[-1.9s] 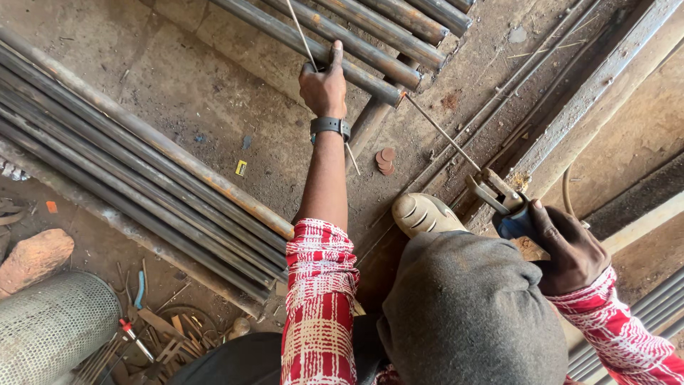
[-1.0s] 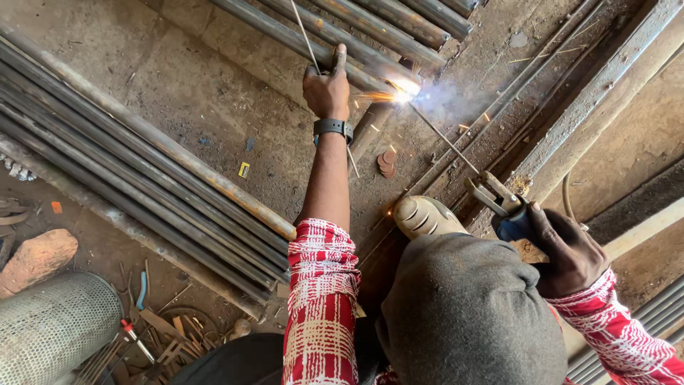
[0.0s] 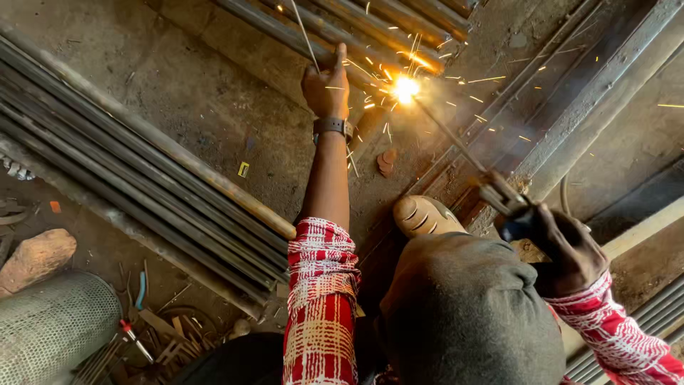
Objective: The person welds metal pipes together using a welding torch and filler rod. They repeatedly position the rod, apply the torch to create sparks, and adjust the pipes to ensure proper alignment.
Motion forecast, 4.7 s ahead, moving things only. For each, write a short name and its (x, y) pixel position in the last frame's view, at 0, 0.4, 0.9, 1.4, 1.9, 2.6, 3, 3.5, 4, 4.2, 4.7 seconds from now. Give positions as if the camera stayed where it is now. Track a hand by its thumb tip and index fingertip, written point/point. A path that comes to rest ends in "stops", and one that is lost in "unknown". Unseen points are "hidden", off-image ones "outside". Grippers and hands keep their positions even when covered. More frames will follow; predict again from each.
blue-handled welding electrode holder: (512, 209) (582, 180) (521, 119) (517, 114) (517, 114) (517, 114) (517, 114) (517, 114) (517, 114) (517, 114) (523, 101)
thin filler rod: (325, 88) (325, 89) (343, 96) (274, 167) (215, 228) (280, 147) (300, 115) (315, 159) (347, 210) (351, 209) (355, 206)
dark steel pipe: (310, 49) (311, 52) (348, 59) (372, 79) (380, 76) stops
rusty steel pipe: (150, 134) (150, 134) (150, 134) (150, 134) (191, 232) (251, 152) (287, 110) (283, 112) (289, 115) (289, 114) (296, 117)
left hand: (343, 47)/(329, 66) (342, 44)/(330, 66) (342, 37)/(346, 45) (347, 70)/(341, 66) (243, 214)/(216, 197) (291, 125)/(284, 130) (318, 101)/(295, 104) (319, 164)/(318, 167) (348, 210)/(349, 212) (351, 207)/(355, 212) (355, 206)/(358, 211)
right hand: (509, 257)/(544, 205) (535, 205)/(596, 167) (520, 114)/(538, 99) (387, 159)/(378, 149) (398, 179)/(403, 177) (413, 193)/(413, 179) (370, 164)/(375, 149) (361, 154)/(368, 140) (362, 153)/(368, 141) (360, 152)/(367, 140) (501, 117)/(519, 125)

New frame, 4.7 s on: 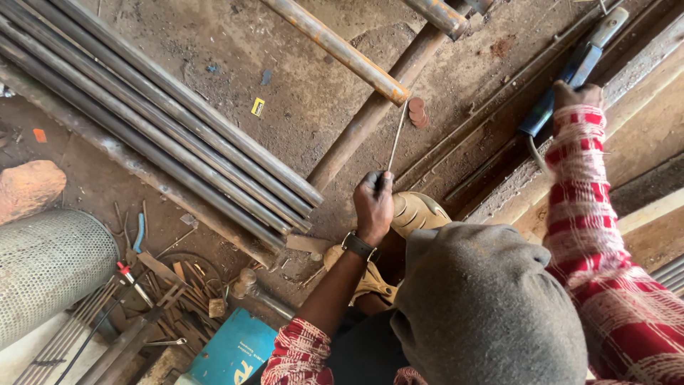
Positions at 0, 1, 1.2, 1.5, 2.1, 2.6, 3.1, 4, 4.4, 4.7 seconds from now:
blue-handled welding electrode holder: (577, 71) (534, 212) (528, 220) (525, 218) (525, 217) (526, 217) (531, 215) (545, 201) (538, 205) (528, 204)
thin filler rod: (387, 174) (395, 173) (394, 174) (394, 174) (395, 174) (396, 173) (396, 172) (337, 83) (347, 54) (348, 63)
rusty steel pipe: (336, 46) (336, 46) (336, 46) (336, 46) (336, 46) (336, 46) (336, 46) (340, 43) (360, 33) (363, 30)
left hand: (388, 174)/(390, 180) (394, 172)/(397, 178) (394, 171)/(399, 177) (393, 171)/(400, 175) (394, 171)/(399, 178) (394, 172)/(397, 180) (395, 170)/(399, 177) (336, 44)/(343, 51) (364, 13)/(357, 32) (372, 9)/(355, 31)
right hand: (561, 84)/(578, 96) (518, 251)/(563, 199) (525, 253)/(555, 205) (523, 254)/(552, 204) (521, 257)/(550, 203) (520, 257)/(553, 203) (522, 254)/(556, 201) (534, 237)/(577, 188) (531, 231)/(566, 191) (526, 230)/(557, 187)

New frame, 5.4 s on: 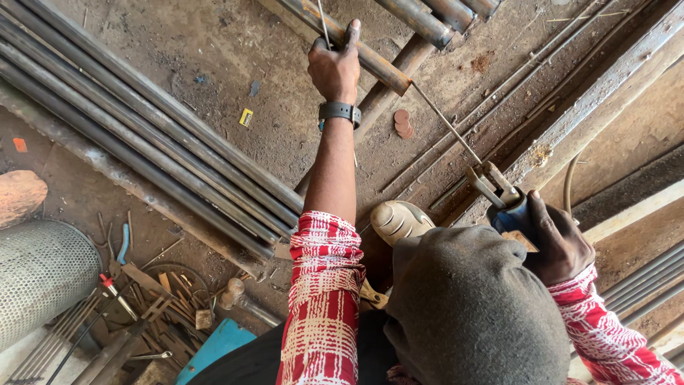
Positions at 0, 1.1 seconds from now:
rusty steel pipe: (344, 41) (330, 32)
right hand: (511, 232)/(537, 192) (499, 241)/(544, 191)

